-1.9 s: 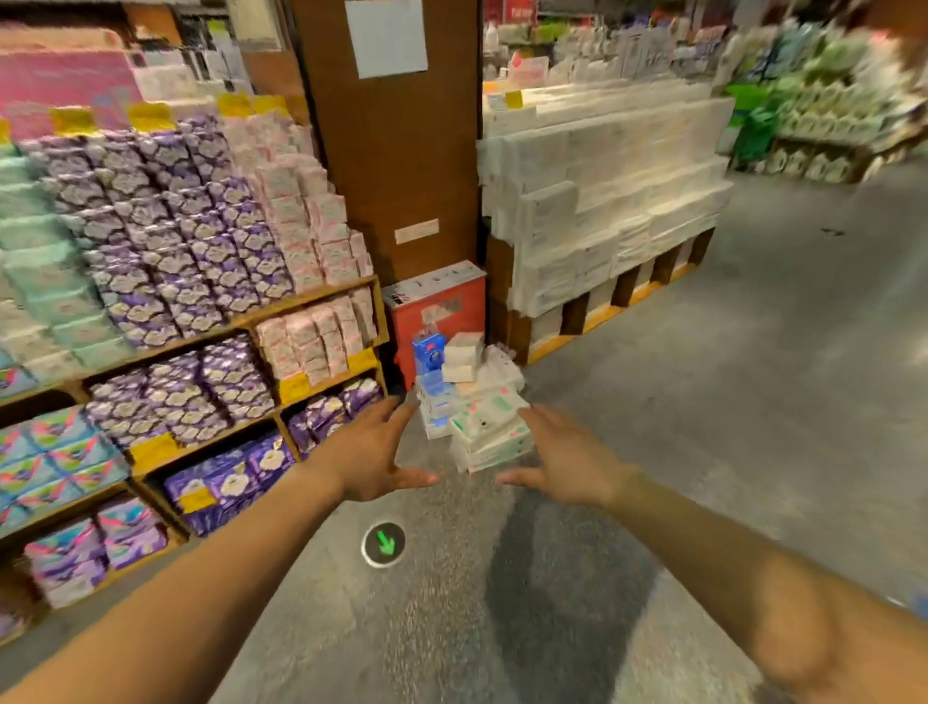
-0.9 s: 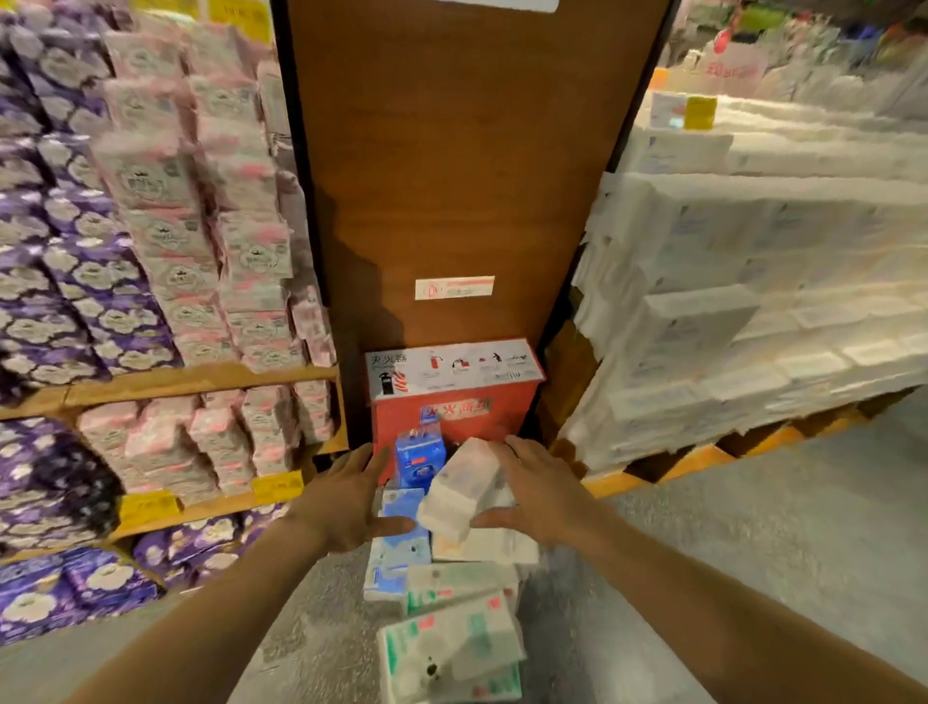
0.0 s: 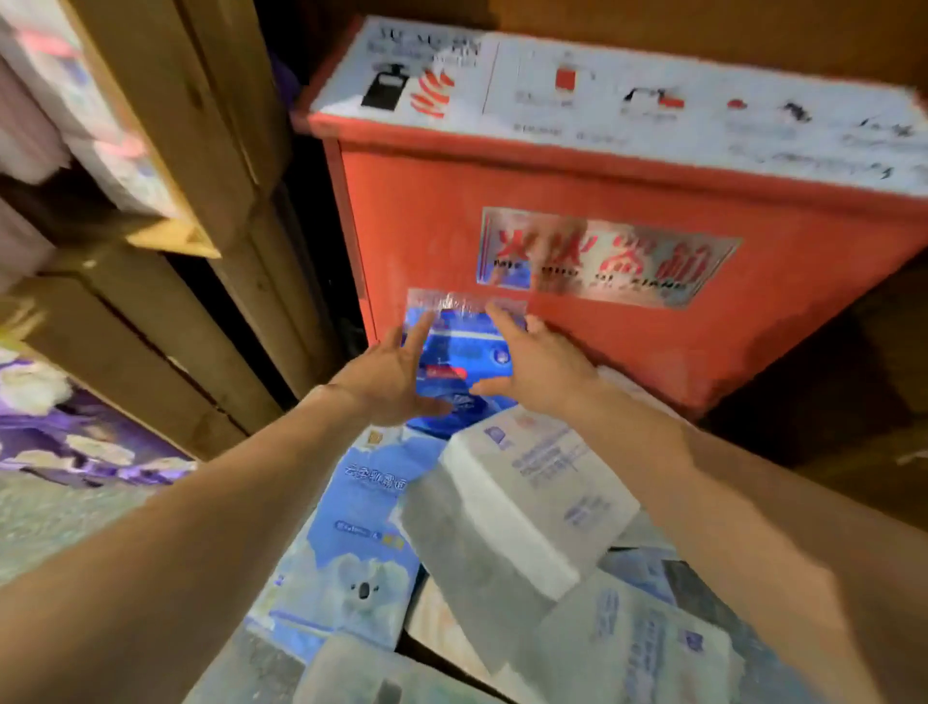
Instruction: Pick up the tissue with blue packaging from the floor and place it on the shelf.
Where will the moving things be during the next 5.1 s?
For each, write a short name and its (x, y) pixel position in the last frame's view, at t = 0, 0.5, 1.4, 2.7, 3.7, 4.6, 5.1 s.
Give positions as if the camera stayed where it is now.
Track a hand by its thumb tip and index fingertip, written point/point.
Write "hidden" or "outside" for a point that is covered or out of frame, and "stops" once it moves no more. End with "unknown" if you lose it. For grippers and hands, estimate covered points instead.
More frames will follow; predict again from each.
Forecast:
blue Vinda tissue pack: (461, 366) (453, 344) hidden hidden hidden hidden hidden
left hand: (450, 405)/(425, 306) (424, 346)/(402, 253) unknown
right hand: (469, 391)/(491, 301) (481, 343)/(484, 263) unknown

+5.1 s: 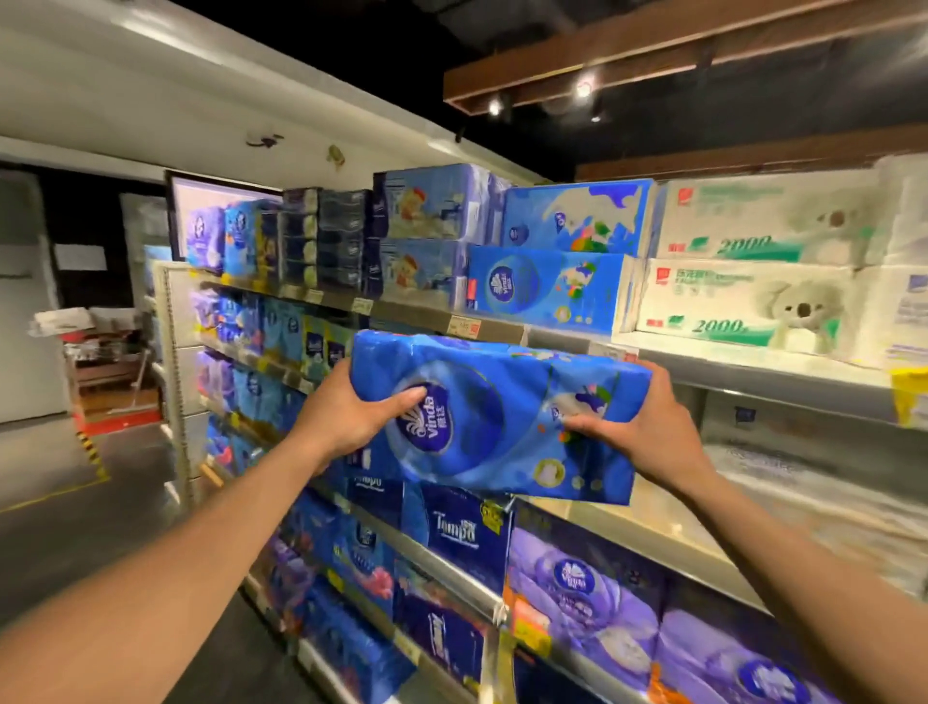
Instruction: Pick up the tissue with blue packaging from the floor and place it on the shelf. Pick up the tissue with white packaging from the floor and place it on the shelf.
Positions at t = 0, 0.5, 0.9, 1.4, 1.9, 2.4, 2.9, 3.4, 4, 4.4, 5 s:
blue Vinda tissue pack: (496, 417) (527, 230) (554, 184) (555, 216) (534, 224) (534, 224) (534, 224) hidden hidden hidden hidden
left hand: (425, 391)/(397, 360) (473, 228)/(467, 215) (502, 185)/(492, 172) (519, 232)/(507, 175) (505, 262)/(502, 206) (481, 362)/(493, 304) (422, 528)/(460, 435) outside unknown
right hand: (566, 421)/(617, 368) (580, 219)/(637, 192) (602, 177)/(659, 155) (580, 209)/(618, 197) (551, 267)/(602, 214) (521, 366)/(578, 325) (471, 545)/(549, 489) outside unknown

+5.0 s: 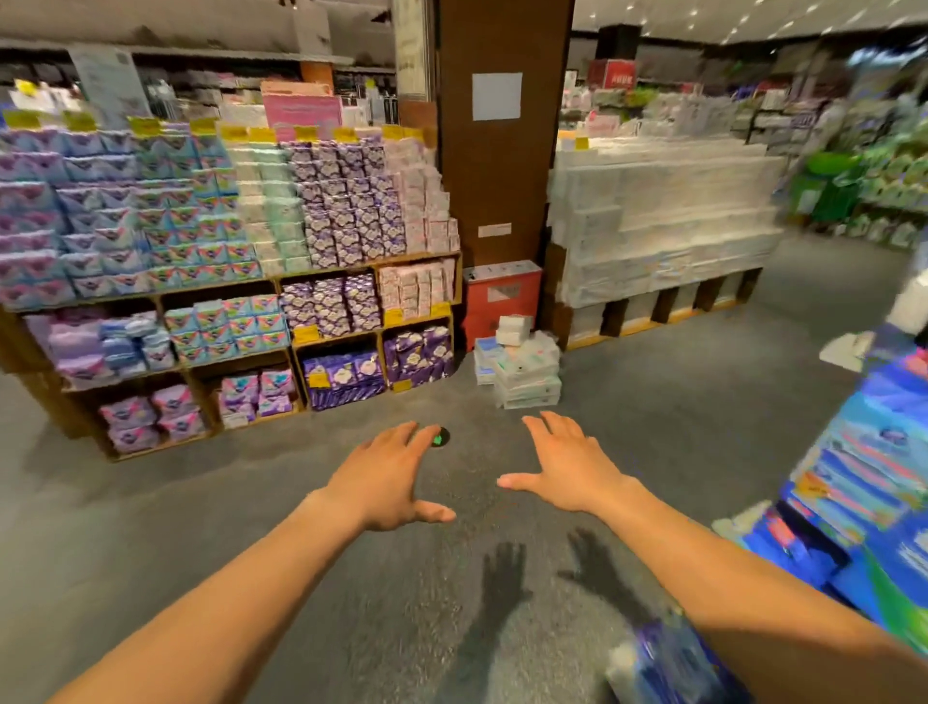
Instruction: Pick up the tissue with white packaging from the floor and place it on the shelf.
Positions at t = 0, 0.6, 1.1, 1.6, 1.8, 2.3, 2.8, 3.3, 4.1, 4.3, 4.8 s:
white koala tissue pack: (528, 372) (528, 372) (528, 372) (528, 372) (528, 372) (527, 372) (525, 364) (496, 272) (395, 244) (350, 279) (155, 543)
left hand: (457, 514)/(436, 420) (474, 305)/(465, 273) (524, 262)/(512, 254) (530, 269)/(511, 272) (523, 301)/(508, 294) (518, 361)/(495, 357) (516, 351)/(490, 344) (493, 262)/(466, 256) (422, 238)/(405, 222) (393, 275)/(373, 258) (306, 482)/(295, 552)
right hand: (497, 479)/(527, 413) (498, 302)/(517, 281) (545, 268)/(556, 257) (547, 275)/(555, 272) (545, 296)/(550, 292) (537, 353)/(540, 353) (538, 350)/(538, 348) (509, 257)/(506, 252) (398, 217)/(370, 201) (351, 244)/(308, 221) (127, 418)/outside

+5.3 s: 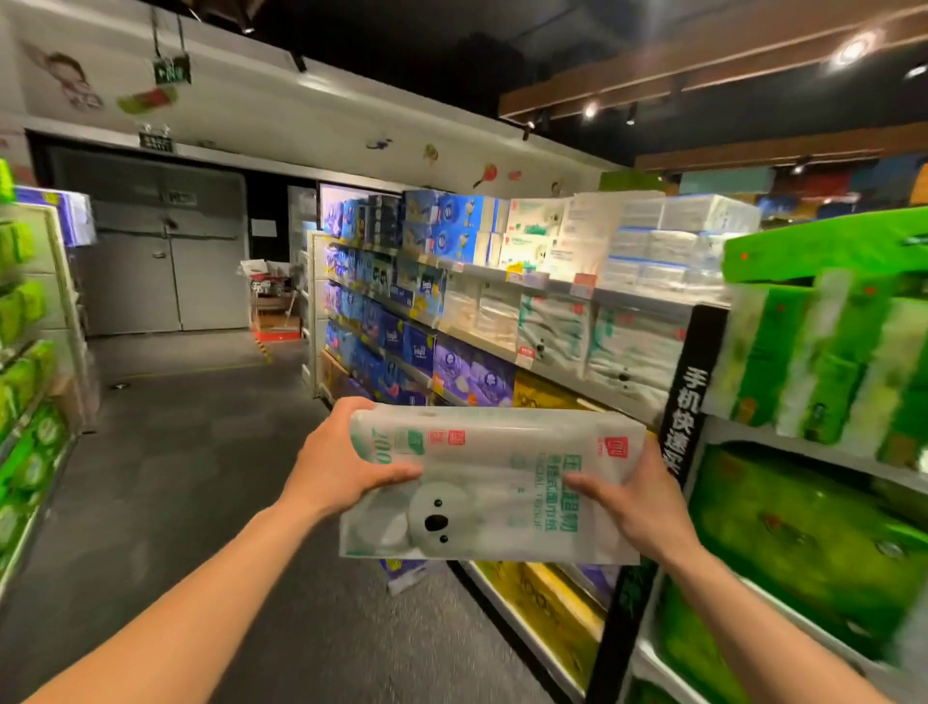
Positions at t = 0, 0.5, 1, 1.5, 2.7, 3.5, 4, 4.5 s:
white koala tissue pack: (493, 483) (459, 338) (446, 281) (475, 230) (512, 254) (515, 254) (515, 254) hidden
left hand: (418, 476)/(381, 414) (421, 324)/(399, 302) (416, 270)/(408, 253) (448, 225)/(441, 211) (493, 257)/(498, 231) (477, 260)/(488, 233) (461, 281)/(497, 268) (458, 354)/(521, 349)
right hand: (563, 480)/(601, 437) (493, 330)/(518, 319) (464, 277)/(488, 271) (486, 224)/(509, 215) (523, 257)/(545, 241) (492, 261)/(513, 244) (479, 289)/(507, 274) (467, 377)/(504, 369)

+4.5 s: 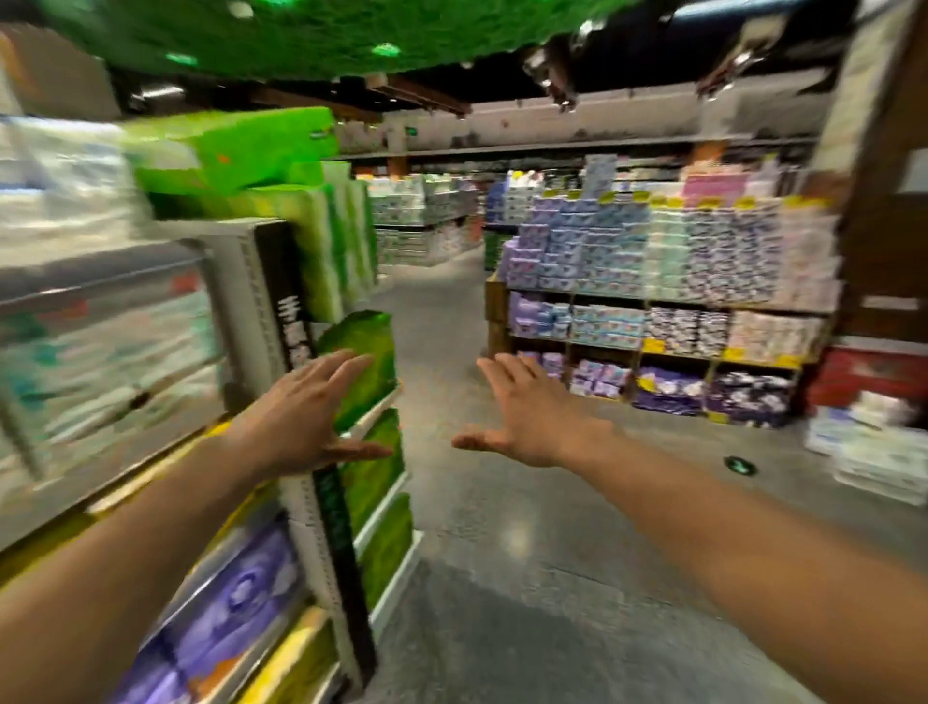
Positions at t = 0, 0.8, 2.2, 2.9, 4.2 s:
white koala tissue pack: hidden (881, 477) (881, 477) (881, 477) (894, 447)
left hand: (395, 451)/(369, 360) (694, 334)/(691, 310) (904, 307)/(901, 301) (908, 357)/(888, 357) (878, 427)/(857, 425)
right hand: (451, 437)/(480, 353) (750, 352)/(793, 332) outside outside (921, 437)/outside

